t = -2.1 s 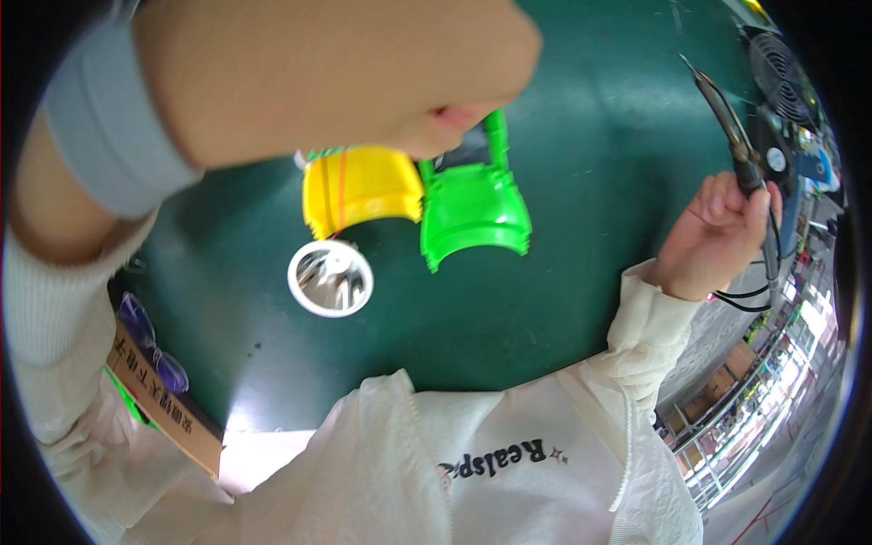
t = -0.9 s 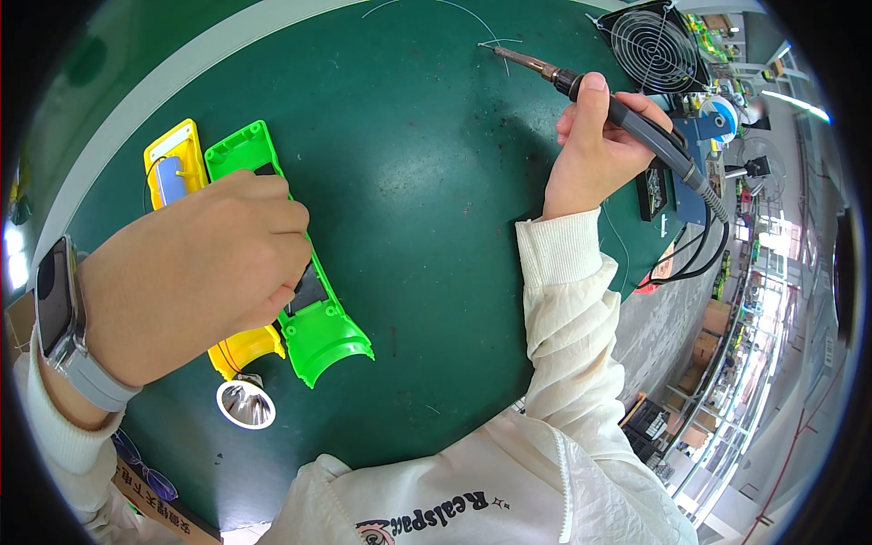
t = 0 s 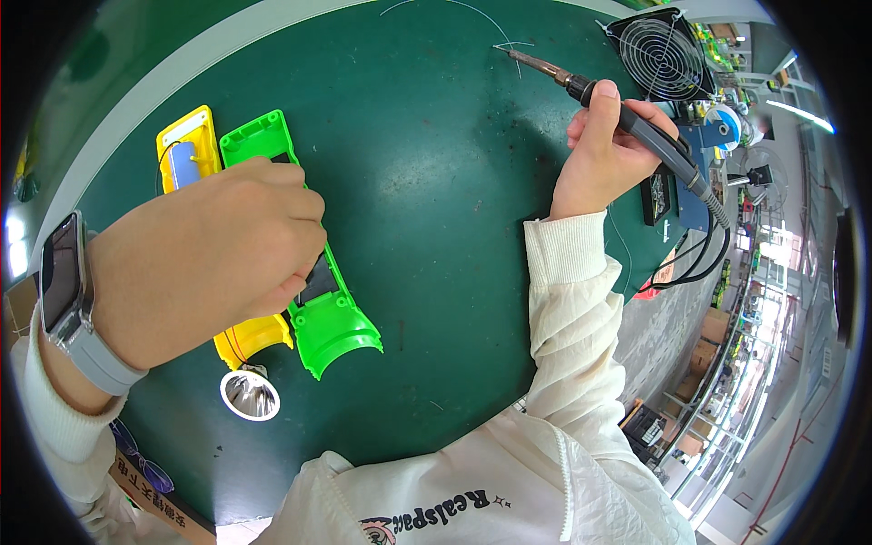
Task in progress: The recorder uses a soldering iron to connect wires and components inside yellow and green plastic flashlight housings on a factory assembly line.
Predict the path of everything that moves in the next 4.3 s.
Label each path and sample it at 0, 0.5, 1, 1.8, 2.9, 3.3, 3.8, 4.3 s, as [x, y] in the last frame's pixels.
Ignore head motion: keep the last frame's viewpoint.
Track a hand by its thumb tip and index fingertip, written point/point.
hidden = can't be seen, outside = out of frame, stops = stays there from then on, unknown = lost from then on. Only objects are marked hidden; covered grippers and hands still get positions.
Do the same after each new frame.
soldering iron: [597, 99] [554, 316] [426, 369] [403, 368] [426, 359] [438, 370] [571, 319] [593, 281]
green flashlight housing: [311, 259] [354, 239] [359, 239] [370, 233] [371, 236] [360, 229] [330, 221] [309, 197]
left hand: [285, 280]/[278, 271] [298, 269]/[275, 263] [263, 260]/[221, 257] [208, 196]/[244, 201] [232, 222]/[231, 226] [260, 258]/[236, 246] [301, 268]/[283, 253] [300, 273]/[287, 266]
right hand: [604, 81]/[632, 102] [607, 312]/[620, 275] [440, 427]/[532, 350] [397, 407]/[503, 344] [437, 387]/[541, 329] [445, 410]/[532, 350] [604, 338]/[631, 298] [620, 282]/[632, 271]

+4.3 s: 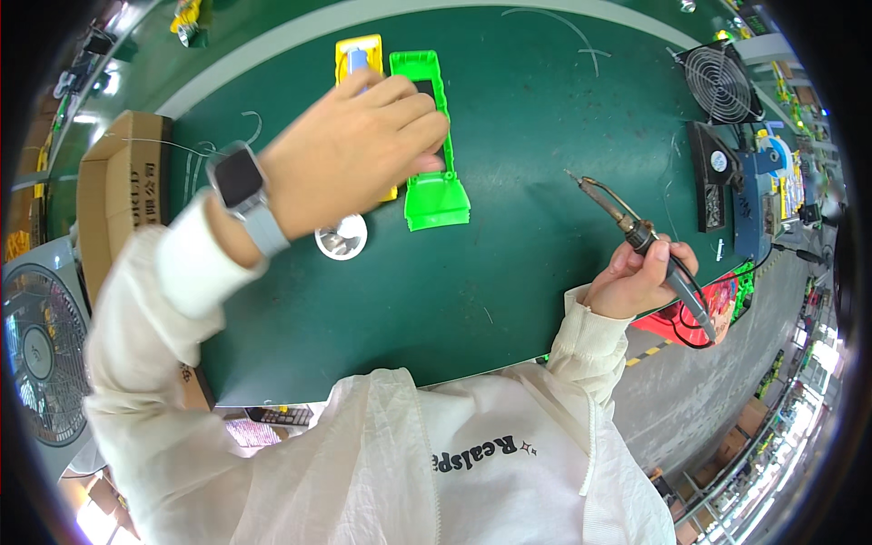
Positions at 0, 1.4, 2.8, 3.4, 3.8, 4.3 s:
soldering iron: [643, 241] [624, 210] [685, 218] [657, 193] [671, 219] [686, 207]
green flashlight housing: [429, 143] [377, 67] outside stops
yellow flashlight housing with circuit board: [361, 82] [349, 76] outside stops
yellow flashlight housing with circuit board: hidden outside outside outside outside [508, 34]
left hand: [428, 152]/[424, 139] [399, 133]/[342, 104] outside outside outside [419, 9]/[430, 4]
right hand: [664, 241]/[677, 243] [618, 185]/[637, 197] [683, 216]/[693, 225] [667, 182]/[675, 200] [672, 221]/[679, 233] [685, 200]/[700, 207]

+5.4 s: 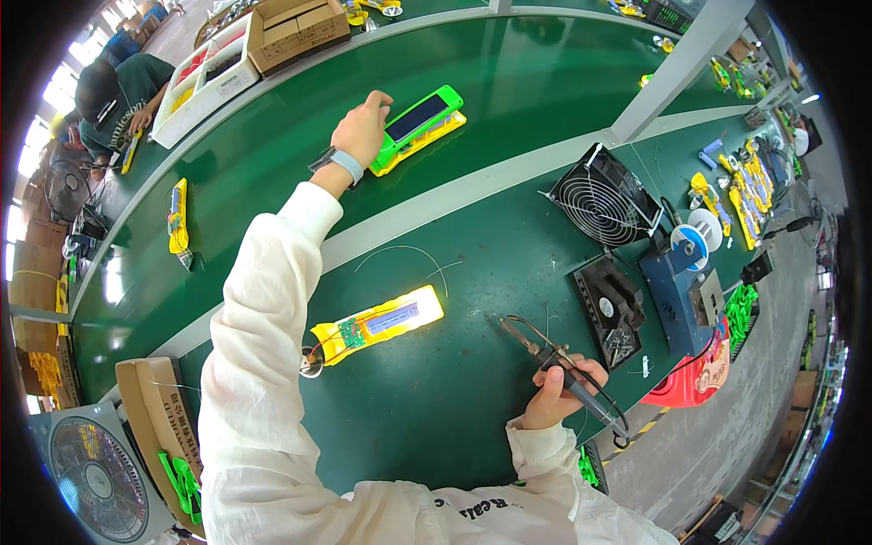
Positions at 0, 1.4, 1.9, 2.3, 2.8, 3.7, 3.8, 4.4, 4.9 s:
soldering iron: [559, 368] [541, 357] [496, 371] [494, 366] [493, 369] [493, 373] [493, 375] [485, 389] [479, 383]
green flashlight housing: [416, 123] [402, 171] [402, 171] [402, 171] [402, 171] [402, 171] [402, 171] [402, 171] hidden
yellow flashlight housing with circuit board: [421, 140] [422, 165] [422, 165] [422, 165] [422, 165] [422, 165] [422, 165] [422, 165] hidden
yellow flashlight housing with circuit board: [377, 324] [336, 370] [306, 393] stops
green flashlight housing: hidden hidden hidden [207, 499] [276, 501] [315, 437] [315, 437] [315, 437] [320, 432]
green flashlight housing: hidden [175, 501] [175, 501] [175, 501] [175, 501] [165, 462] [143, 432] [170, 416] [170, 416]
left hand: [391, 111]/[389, 103] [318, 381]/[300, 350] [196, 472]/[183, 463] [200, 497]/[186, 483] [249, 534]/[228, 532] [170, 497]/[171, 496] [153, 472]/[155, 473] [269, 492]/[245, 468] [300, 465]/[284, 450]
right hand: [557, 366]/[583, 358] [548, 362]/[562, 351] [506, 382]/[498, 371] [505, 378]/[496, 369] unknown

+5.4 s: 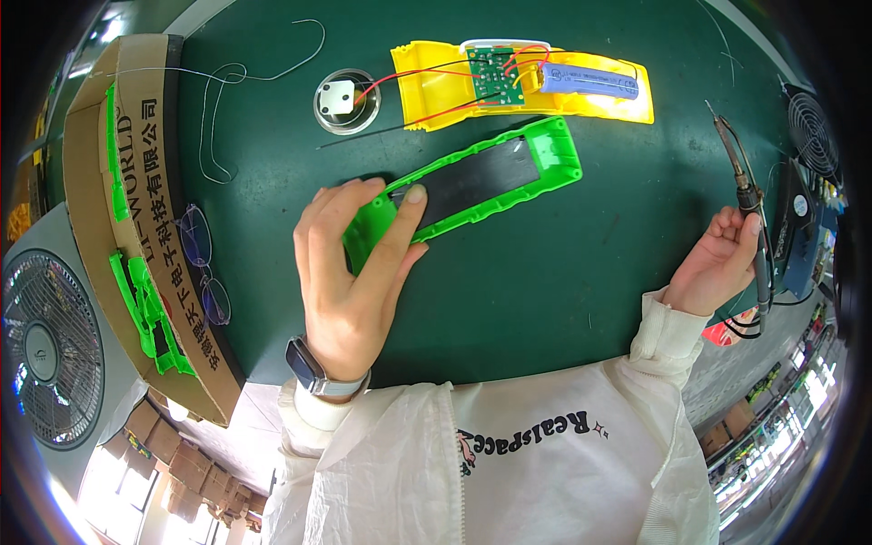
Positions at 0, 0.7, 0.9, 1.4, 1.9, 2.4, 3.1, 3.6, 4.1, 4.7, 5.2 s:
soldering iron: [749, 202] [779, 149] [776, 142] [774, 139] [774, 140] [773, 138] [779, 143] [775, 145] [767, 189] [672, 268] [664, 263]
green flashlight housing: [466, 184] [483, 179] [483, 179] [483, 179] [493, 176] [552, 186] [501, 194] [513, 190] [526, 187] [533, 183] [533, 183]
left hand: [408, 250]/[416, 196] [341, 166]/[348, 132] [337, 157]/[336, 136] [439, 181]/[409, 178] [466, 166]/[465, 156] [538, 168]/[542, 153] [502, 231]/[523, 219] [528, 211]/[549, 193] [536, 195]/[550, 179] [537, 189]/[536, 186] [540, 189]/[539, 185]
right hand: [759, 221]/[747, 211] [777, 138]/[780, 151] [775, 133]/[780, 146] [772, 128]/[776, 143] [773, 128]/[776, 144] [773, 127]/[775, 142] [778, 131]/[780, 145] [775, 136]/[780, 147] [776, 206]/[772, 208] [667, 279]/[696, 274] [649, 276]/[692, 270]

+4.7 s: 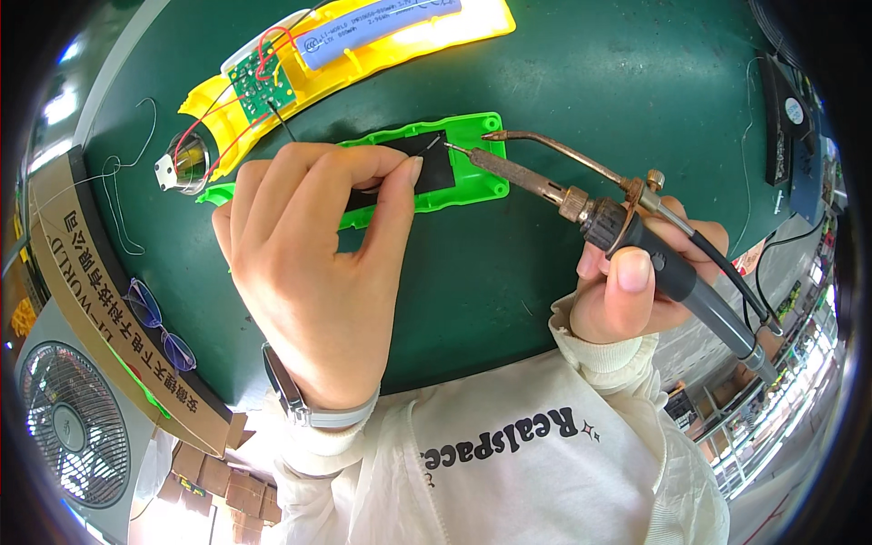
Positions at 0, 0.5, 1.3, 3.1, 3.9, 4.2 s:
soldering iron: [613, 228] [596, 226] [591, 230] [594, 238] [595, 248] [588, 235]
right hand: [600, 250]/[660, 227] [567, 252]/[648, 225] [620, 271]/[628, 225] [614, 294]/[635, 237] [609, 296]/[636, 249] [586, 278]/[617, 231]

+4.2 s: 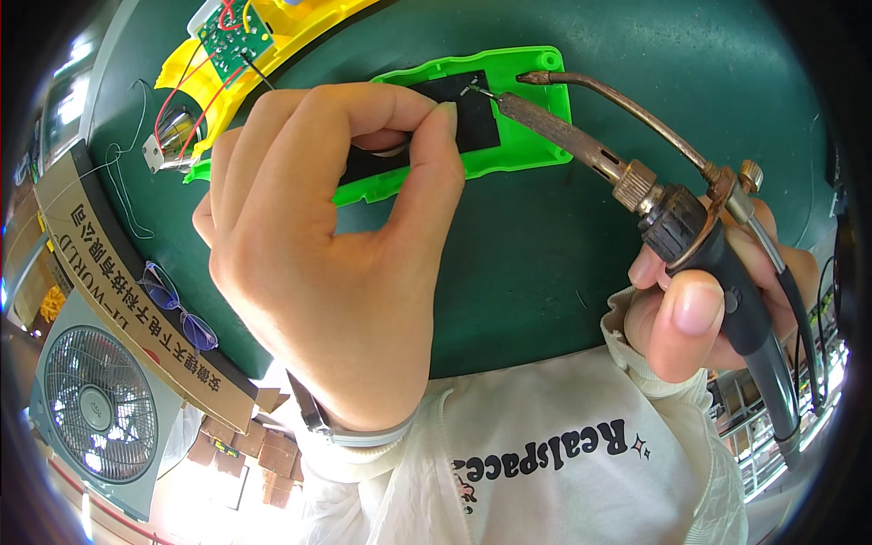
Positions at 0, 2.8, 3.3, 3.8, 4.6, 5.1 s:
soldering iron: [680, 229] [684, 241] [685, 249] [690, 251] [724, 263] [752, 261]
left hand: [414, 124]/[394, 121] [409, 128]/[394, 121] [412, 129]/[396, 121] [417, 121]/[396, 119] [408, 127]/[387, 124] [394, 102]/[369, 105]
right hand: [683, 298]/[707, 225] [706, 319]/[730, 247] [704, 316]/[723, 244] [720, 336]/[729, 260] [772, 338]/[754, 263] [778, 326]/[748, 273]

